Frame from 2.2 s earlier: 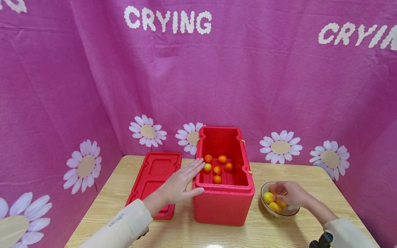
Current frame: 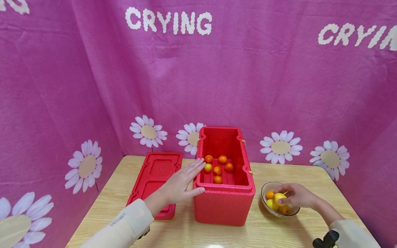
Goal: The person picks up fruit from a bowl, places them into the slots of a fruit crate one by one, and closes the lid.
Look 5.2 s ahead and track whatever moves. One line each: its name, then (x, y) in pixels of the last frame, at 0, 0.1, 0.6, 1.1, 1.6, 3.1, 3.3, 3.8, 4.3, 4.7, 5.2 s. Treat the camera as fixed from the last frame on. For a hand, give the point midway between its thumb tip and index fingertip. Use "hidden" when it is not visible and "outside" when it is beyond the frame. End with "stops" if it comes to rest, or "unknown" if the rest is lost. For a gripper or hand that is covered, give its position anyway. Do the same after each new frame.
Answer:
small yellow lemon: (280, 199) (280, 197) (276, 190) (274, 181) (271, 175) (251, 149) (245, 147) (233, 143) (225, 143) (220, 145) (222, 152)
right hand: (274, 195) (273, 193) (272, 185) (269, 178) (268, 172) (247, 148) (242, 146) (231, 142) (223, 142) (218, 144) (220, 151)

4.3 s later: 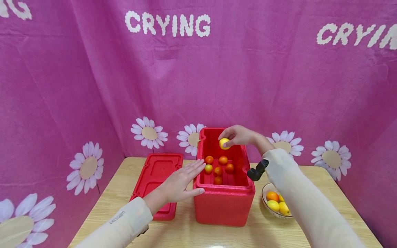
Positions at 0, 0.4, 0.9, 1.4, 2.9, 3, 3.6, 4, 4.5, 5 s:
small yellow lemon: (225, 143) (219, 146) (222, 153) (226, 158) hidden hidden hidden hidden hidden hidden
right hand: (223, 142) (218, 145) (220, 152) (224, 156) (260, 173) (263, 177) (271, 199) (272, 203) (274, 205) (271, 201)

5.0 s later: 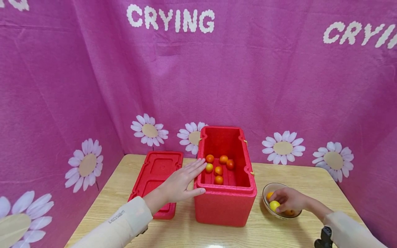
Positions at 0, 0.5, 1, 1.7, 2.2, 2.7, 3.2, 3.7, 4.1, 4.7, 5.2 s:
small yellow lemon: (275, 206) (276, 204) (274, 198) (275, 187) (271, 178) (266, 170) (261, 161) (255, 156) (246, 150) (231, 145) (224, 148)
right hand: (272, 202) (273, 200) (272, 192) (274, 182) (270, 175) (264, 167) (260, 159) (254, 153) (245, 148) (231, 143) (223, 146)

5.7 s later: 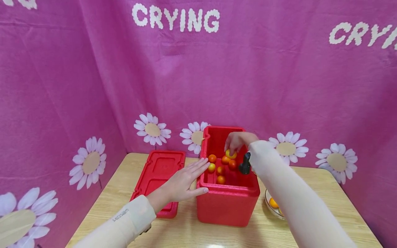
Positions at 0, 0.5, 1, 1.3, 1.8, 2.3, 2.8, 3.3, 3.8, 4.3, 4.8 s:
small yellow lemon: (231, 154) (233, 181) hidden hidden hidden hidden hidden hidden hidden hidden hidden
right hand: (229, 153) (230, 152) (231, 148) (243, 149) (266, 170) (277, 193) (281, 206) (280, 207) (279, 207) (279, 205) (281, 201)

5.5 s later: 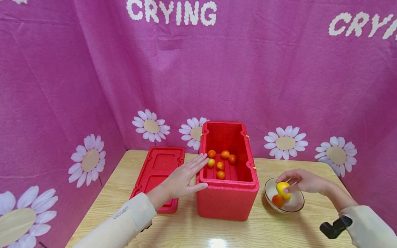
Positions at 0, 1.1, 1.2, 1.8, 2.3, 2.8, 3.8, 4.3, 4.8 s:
small yellow lemon: (283, 188) (270, 161) (269, 159) (256, 153) (245, 149) (235, 145) (232, 149) (231, 168) (231, 168)
right hand: (279, 184) (267, 161) (266, 159) (254, 152) (243, 148) (233, 145) (230, 148) (230, 146) (235, 142)

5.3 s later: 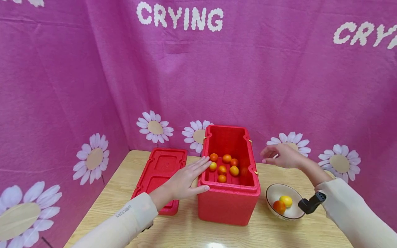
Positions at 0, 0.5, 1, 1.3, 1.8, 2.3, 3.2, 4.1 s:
small orange tangerine: (279, 207) (279, 207) (279, 207) (281, 209) (282, 209) (283, 209) (285, 195) (275, 183)
right hand: (262, 159) (274, 188) (277, 200) (279, 205) (279, 206) (280, 205) (280, 191) (272, 179)

